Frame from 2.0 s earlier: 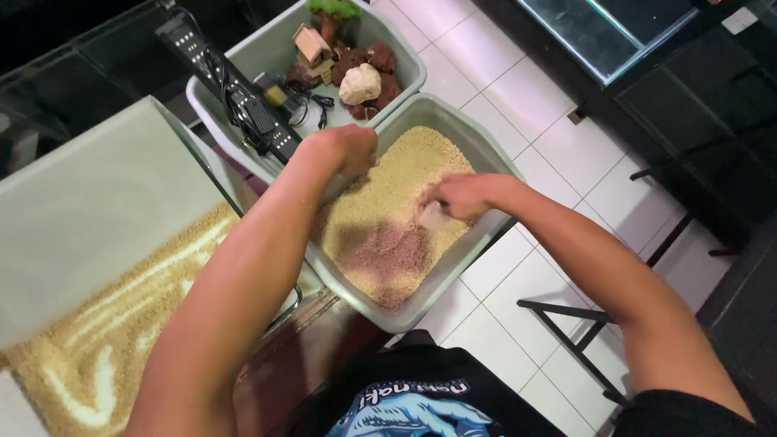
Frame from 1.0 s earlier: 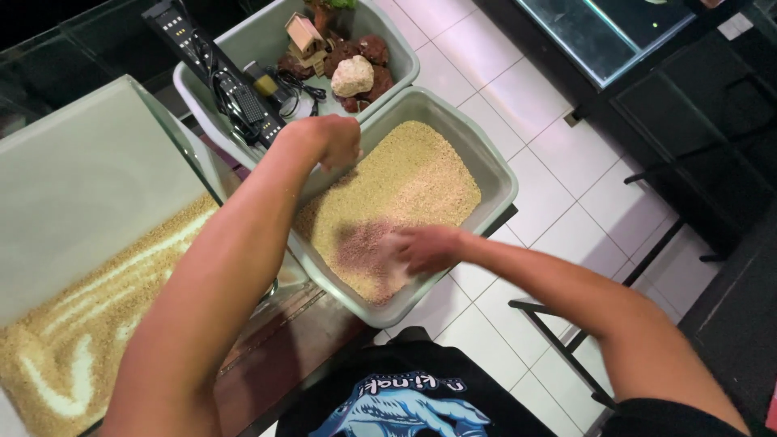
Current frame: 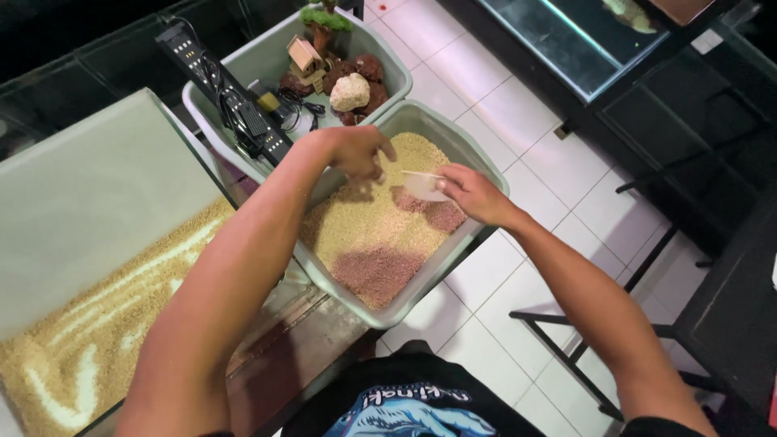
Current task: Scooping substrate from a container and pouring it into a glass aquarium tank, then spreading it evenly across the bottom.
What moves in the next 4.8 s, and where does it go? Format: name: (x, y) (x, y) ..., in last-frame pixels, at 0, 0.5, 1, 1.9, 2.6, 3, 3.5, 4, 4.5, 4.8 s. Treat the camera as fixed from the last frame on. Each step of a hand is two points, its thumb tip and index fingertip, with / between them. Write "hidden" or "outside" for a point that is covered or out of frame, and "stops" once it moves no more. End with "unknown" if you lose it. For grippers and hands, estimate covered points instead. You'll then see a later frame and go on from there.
small translucent plastic cup: (424, 186) (340, 116) outside outside (120, 385) (135, 403) (135, 374) (182, 373) (120, 325) (180, 315)
left hand: (385, 186)/(394, 166) (301, 118)/(315, 104) outside outside outside outside outside outside outside outside
right hand: (439, 185)/(432, 184) (367, 131)/(361, 129) (27, 288)/(19, 262) (14, 367)/outside (131, 398)/(91, 389) (156, 413)/(121, 413) (154, 383)/(128, 377) (203, 376)/(153, 386) (137, 342)/(91, 328) (204, 325)/(161, 315)

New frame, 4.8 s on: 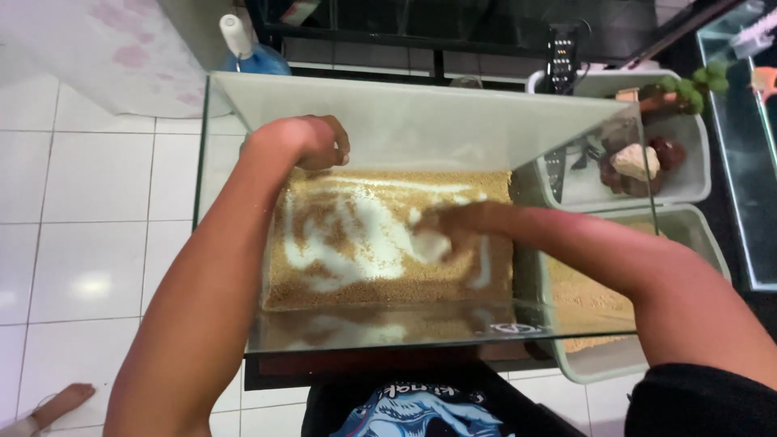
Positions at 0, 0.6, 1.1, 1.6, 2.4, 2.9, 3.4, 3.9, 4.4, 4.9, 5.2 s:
small translucent plastic cup: (429, 244) (458, 224) (477, 206) (483, 251) (440, 277) (296, 279) (295, 268) (377, 230) (538, 182) (743, 266) (732, 267)
left hand: (337, 158)/(338, 159) (338, 158)/(337, 158) (339, 157)/(335, 154) (340, 159)/(338, 156) (347, 154)/(336, 152) (337, 157)/(325, 146) (334, 159)/(319, 142) (370, 176)/(345, 166) (550, 142)/(542, 160) (728, 227)/(734, 228) (690, 238)/(680, 231)
right hand: (446, 266)/(411, 232) (476, 259)/(433, 219) (517, 228)/(488, 207) (481, 270)/(476, 249) (411, 279)/(423, 268) (277, 296)/(288, 275) (270, 268)/(272, 264) (374, 180)/(372, 201) (585, 130)/(524, 150) outside/(761, 230) (736, 260)/(730, 240)

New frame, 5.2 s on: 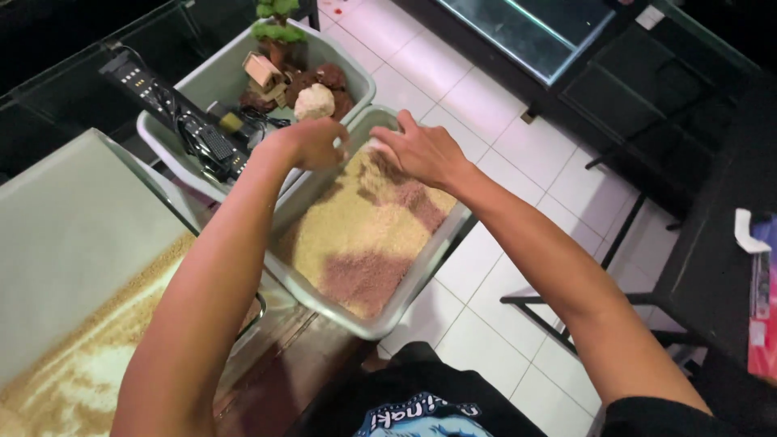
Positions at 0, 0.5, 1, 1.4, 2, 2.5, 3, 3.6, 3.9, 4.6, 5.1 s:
small translucent plastic cup: (386, 152) (397, 111) (396, 135) (348, 104) outside (40, 378) outside outside outside outside outside
left hand: (347, 154)/(349, 148) (343, 153)/(346, 145) (356, 124)/(364, 124) (301, 86)/(307, 85) outside outside outside outside outside outside outside
right hand: (376, 148)/(369, 131) (395, 119)/(390, 88) (417, 103)/(407, 123) (394, 96)/(393, 69) (19, 363)/outside (70, 369)/(62, 349) outside/(121, 436) outside outside (0, 400)/outside (19, 352)/outside

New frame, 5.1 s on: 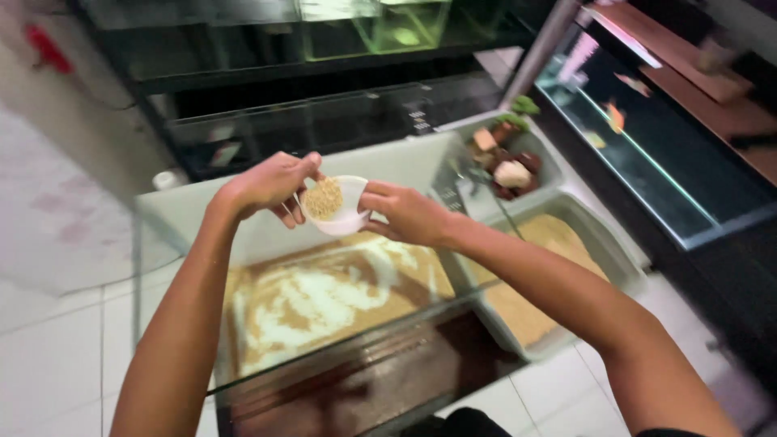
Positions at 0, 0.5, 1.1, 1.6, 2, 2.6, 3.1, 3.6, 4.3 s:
small translucent plastic cup: (336, 204) (549, 209) (598, 235) (589, 232) (553, 250) (619, 242) (563, 205) (357, 234) (287, 301)
left hand: (320, 160)/(324, 185) (558, 171)/(535, 188) (566, 222)/(561, 228) (566, 223)/(564, 222) (549, 222)/(549, 217) (607, 229)/(608, 220) (546, 191)/(551, 189) (331, 237)/(338, 225) (248, 238)/(243, 233)
right hand: (358, 227)/(360, 212) (561, 240)/(573, 225) (606, 247)/(603, 232) (597, 239)/(587, 220) (556, 265)/(544, 257) (622, 261)/(626, 236) (570, 226)/(579, 191) (370, 251)/(355, 219) (301, 311)/(289, 299)

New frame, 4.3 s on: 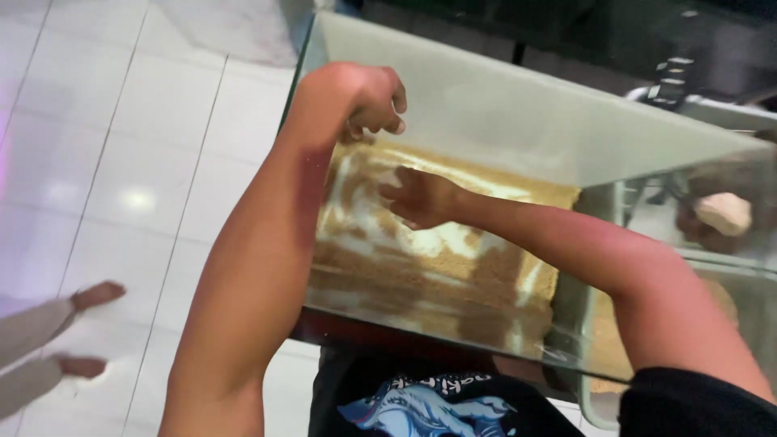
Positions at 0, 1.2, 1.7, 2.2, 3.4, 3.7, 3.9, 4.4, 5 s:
small translucent plastic cup: (388, 198) (394, 263) (512, 291) (423, 232) (533, 286) (508, 230) (521, 194) (627, 215) outside
right hand: (395, 216)/(391, 197) (383, 263)/(372, 247) (522, 298)/(487, 287) (435, 235)/(411, 237) (527, 292)/(520, 281) (511, 214)/(484, 195) (538, 171)/(513, 160) (727, 207)/(689, 162) outside

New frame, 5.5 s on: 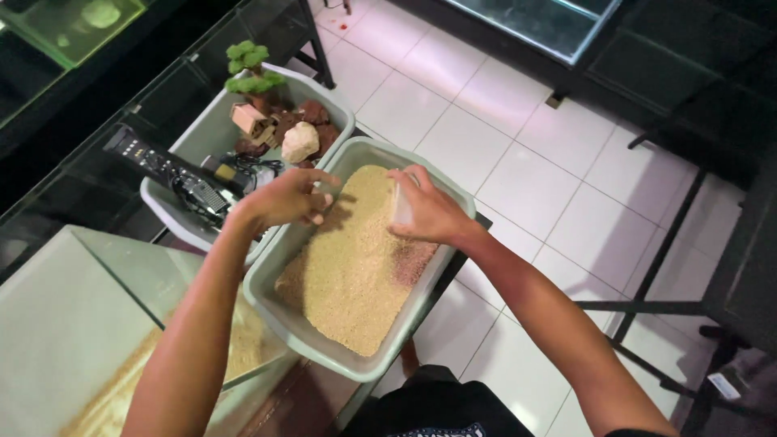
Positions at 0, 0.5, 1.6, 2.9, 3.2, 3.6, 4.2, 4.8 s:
small translucent plastic cup: (402, 206) (327, 187) outside outside outside outside outside outside
left hand: (328, 200)/(339, 184) (297, 186)/(307, 170) outside outside outside outside outside outside
right hand: (388, 235)/(387, 174) (338, 224)/(342, 142) (118, 429)/(100, 420) outside outside outside outside outside

